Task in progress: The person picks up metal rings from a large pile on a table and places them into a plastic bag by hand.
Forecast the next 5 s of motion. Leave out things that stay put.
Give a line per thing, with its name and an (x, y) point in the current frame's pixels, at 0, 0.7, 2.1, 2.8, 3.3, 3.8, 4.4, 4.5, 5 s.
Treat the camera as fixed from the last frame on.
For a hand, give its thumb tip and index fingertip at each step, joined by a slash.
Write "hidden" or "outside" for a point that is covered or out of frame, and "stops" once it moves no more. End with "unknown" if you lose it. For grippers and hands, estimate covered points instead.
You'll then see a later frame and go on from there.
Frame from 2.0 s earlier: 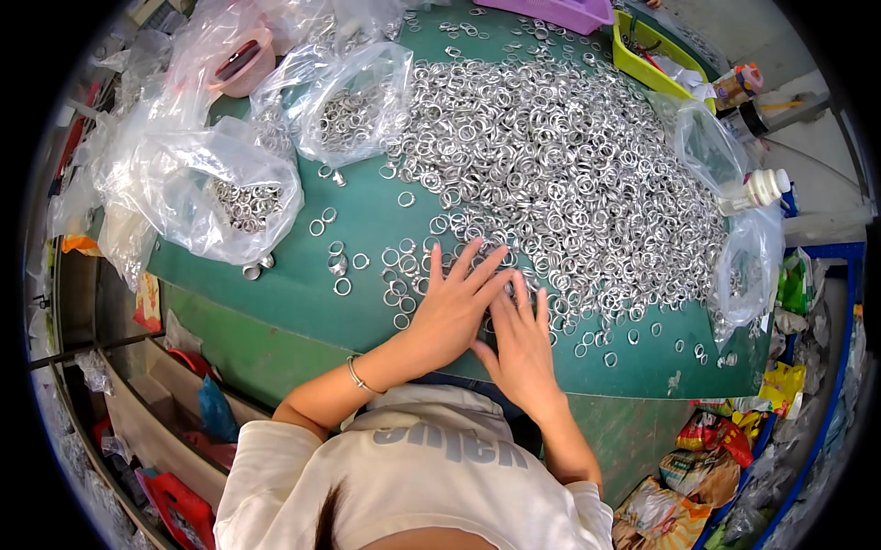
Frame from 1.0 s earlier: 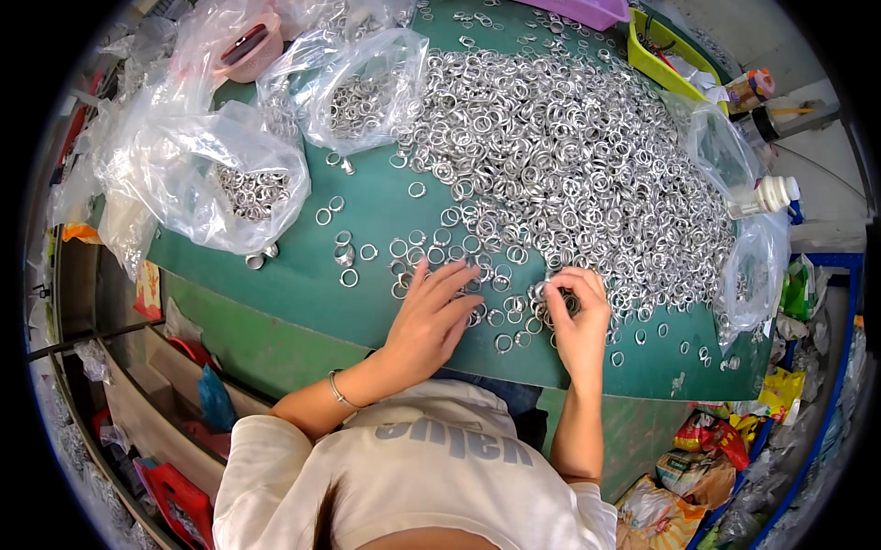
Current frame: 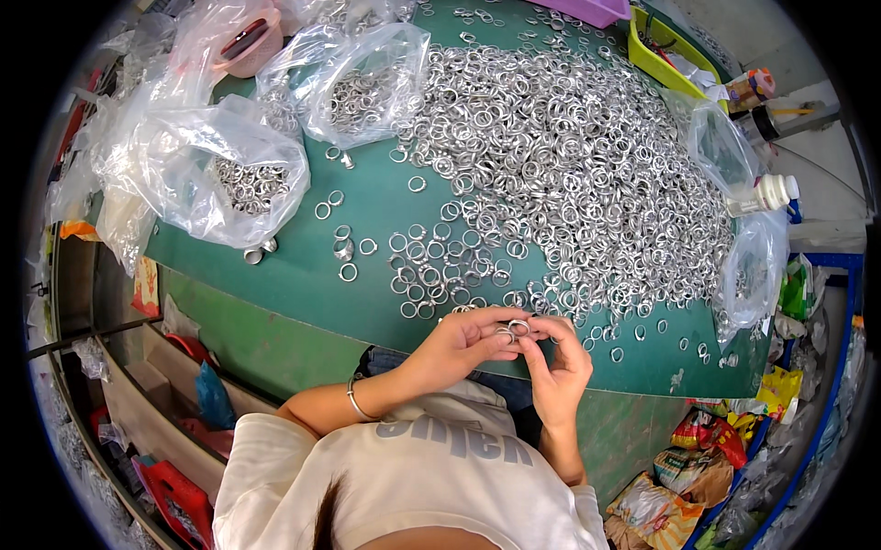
small stack of silver rings: (512, 330) (508, 337) (564, 337) (595, 335) (701, 360) (701, 351) (716, 350) stops
left hand: (508, 338)/(527, 311) (504, 339)/(512, 329) (517, 333)/(524, 338) (535, 341)/(550, 334) (520, 340)/(538, 324) (528, 346)/(546, 332) (544, 353)/(567, 338) (564, 364)/(589, 354) (540, 355)/(570, 342)
right hand: (520, 340)/(532, 320) (514, 348)/(521, 332) (568, 341)/(558, 337) (588, 344)/(595, 338) (696, 359)/(699, 361) (692, 354)/(700, 353) (697, 352)/(710, 349) (675, 342)/(686, 336) (631, 355)/(638, 354)

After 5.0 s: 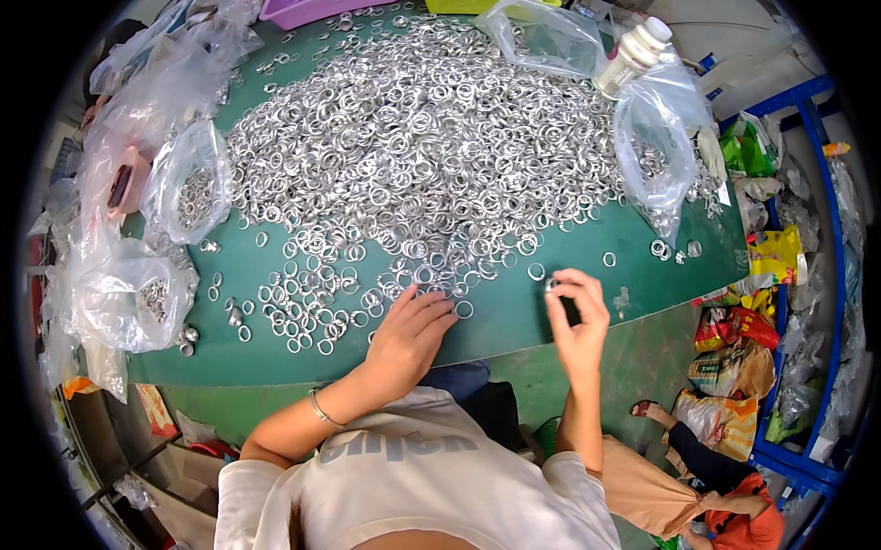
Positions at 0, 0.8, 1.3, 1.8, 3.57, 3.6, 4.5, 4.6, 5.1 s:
handful of silver rings: hidden hidden hidden hidden (429, 300) (427, 304) (411, 305) (413, 311) (399, 339)
left hand: (439, 339)/(460, 315) (410, 318)/(425, 296) (418, 315)/(436, 284) (377, 325)/(398, 304) (368, 330)/(352, 311) (370, 327)/(354, 310) (377, 333)/(380, 310) (382, 339)/(388, 315) (392, 346)/(355, 305)
right hand: (544, 299)/(549, 295) (502, 283)/(522, 238) (427, 336)/(427, 313) (477, 291)/(475, 274) (437, 299)/(428, 294) (438, 298)/(427, 294) (408, 320)/(402, 284) (405, 325)/(399, 289) (396, 347)/(385, 307)

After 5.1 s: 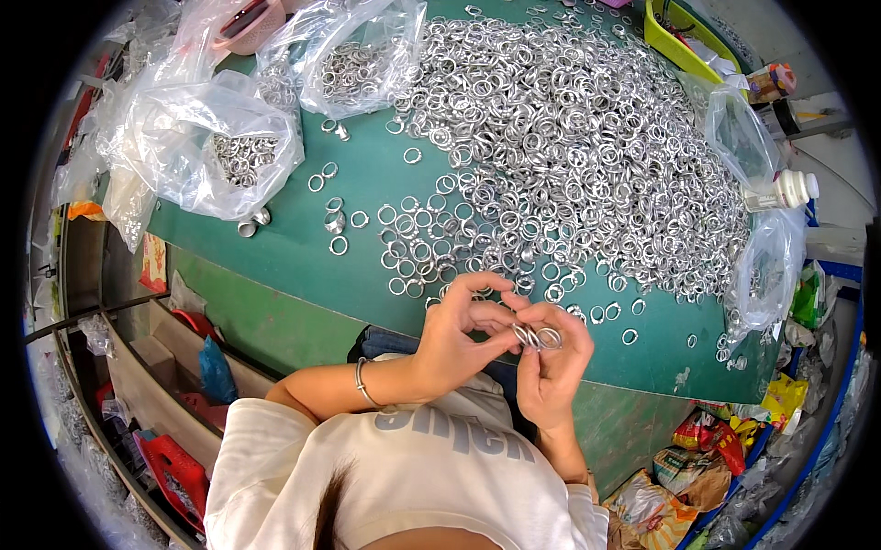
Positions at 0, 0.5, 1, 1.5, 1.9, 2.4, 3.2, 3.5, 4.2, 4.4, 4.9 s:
handful of silver rings: (537, 337) (528, 331) (535, 332) (564, 332) hidden hidden hidden hidden (611, 283) (586, 230) (574, 276)
handful of silver rings: hidden hidden hidden hidden hidden (462, 234) (444, 220) (437, 215) (483, 218) (465, 236) (442, 236)
left hand: (515, 336)/(503, 281) (518, 319)/(525, 306) (527, 330)/(533, 317) (495, 314)/(509, 291) (489, 276)/(495, 259) (472, 258)/(498, 231) (504, 216)/(513, 207) (460, 200)/(474, 191) (492, 227)/(490, 217) (487, 247)/(480, 238) (456, 198)/(448, 200)
right hand: (527, 342)/(554, 305) (519, 370)/(579, 295) (524, 349)/(557, 294) (585, 301)/(556, 330) (526, 281)/(528, 274) (537, 256)/(547, 244) (527, 242)/(534, 243) (529, 246)/(533, 243) (604, 246)/(604, 236) (579, 223)/(587, 220) (569, 232)/(562, 233)

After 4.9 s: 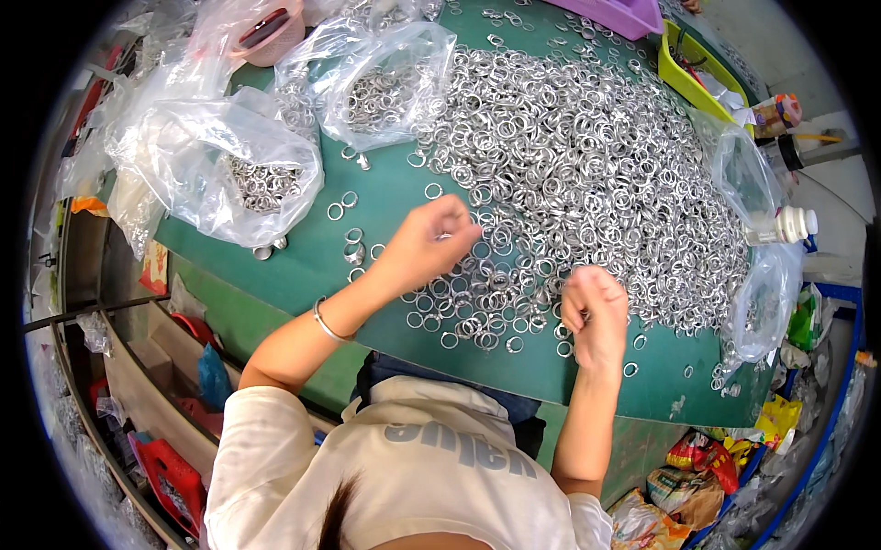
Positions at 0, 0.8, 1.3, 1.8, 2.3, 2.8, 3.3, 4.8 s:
handful of silver rings: (584, 315) (560, 270) (581, 298) (553, 333) (550, 339) (558, 341) (566, 343) (464, 367)
handful of silver rings: (461, 274) (423, 275) (416, 274) (420, 314) (412, 313) (402, 311) (409, 333) (437, 367)
left hand: (475, 236)/(468, 238) (443, 238)/(435, 265) (452, 269)/(459, 262) (444, 308)/(448, 298) (471, 317)/(484, 307) (412, 271)/(412, 302) (439, 334)/(436, 334) (455, 324)/(473, 338)
right hand: (581, 274)/(574, 274) (540, 258)/(546, 253) (557, 285)/(557, 285) (523, 316)/(529, 302) (526, 316)/(530, 308) (507, 332)/(509, 318) (593, 320)/(573, 332) (437, 344)/(440, 338)

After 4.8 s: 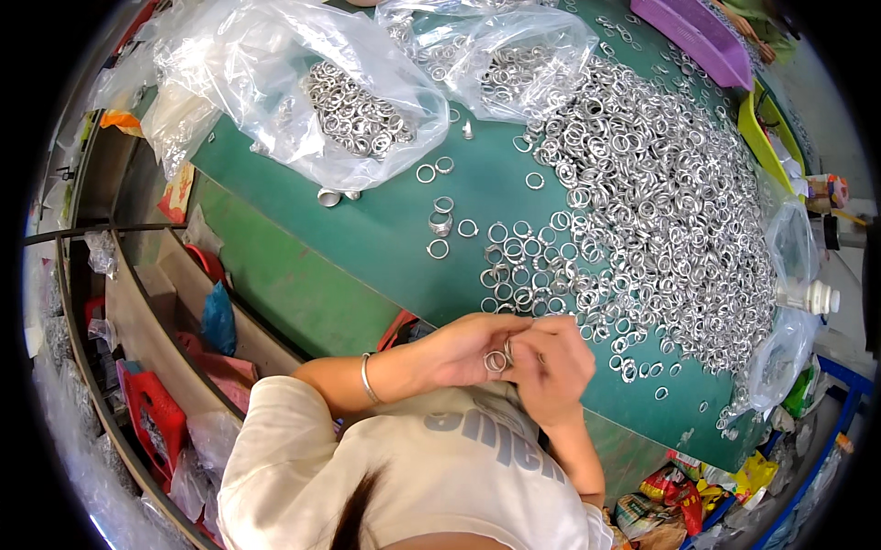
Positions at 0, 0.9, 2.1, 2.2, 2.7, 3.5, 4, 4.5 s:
handful of silver rings: (540, 366) (536, 241) (488, 211) (492, 218) (520, 277) (565, 274) (586, 266) (603, 259)
handful of silver rings: (498, 359) (420, 266) (407, 278) (410, 282) (417, 277) (541, 288) hidden hidden
left hand: (526, 319)/(541, 337) (438, 263)/(434, 245) (409, 233)/(431, 247) (417, 237)/(436, 253) (436, 242)/(452, 250) (532, 255)/(550, 243) (630, 305)/(645, 250) (561, 201)/(615, 177)
right hand: (516, 338)/(522, 333) (513, 231)/(513, 224) (477, 212)/(465, 196) (470, 215)/(459, 201) (496, 257)/(507, 262) (594, 251)/(581, 257) (620, 276)/(605, 245) (638, 241)/(626, 226)

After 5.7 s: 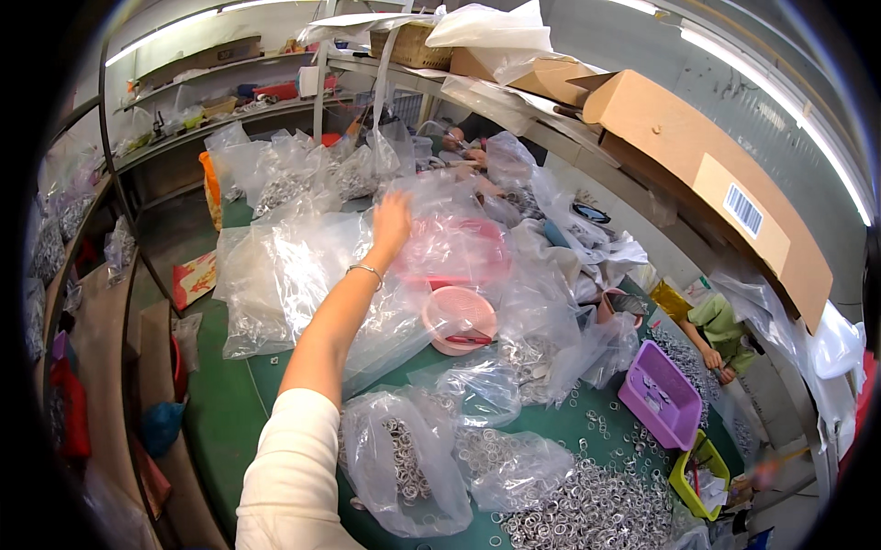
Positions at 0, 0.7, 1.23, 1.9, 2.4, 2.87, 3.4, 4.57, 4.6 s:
empty clear plastic bag: (438, 220) (448, 229) (438, 204) (454, 231) (454, 231) (451, 230) (453, 234) (440, 231) (448, 233)
left hand: (413, 216)/(411, 198) (431, 248)/(430, 247) (402, 190)/(402, 188) (491, 268)/(495, 233) (516, 373)/(523, 368) (511, 269)/(505, 256) (494, 281)/(492, 272) (485, 243)/(489, 227) (490, 248)/(493, 232)

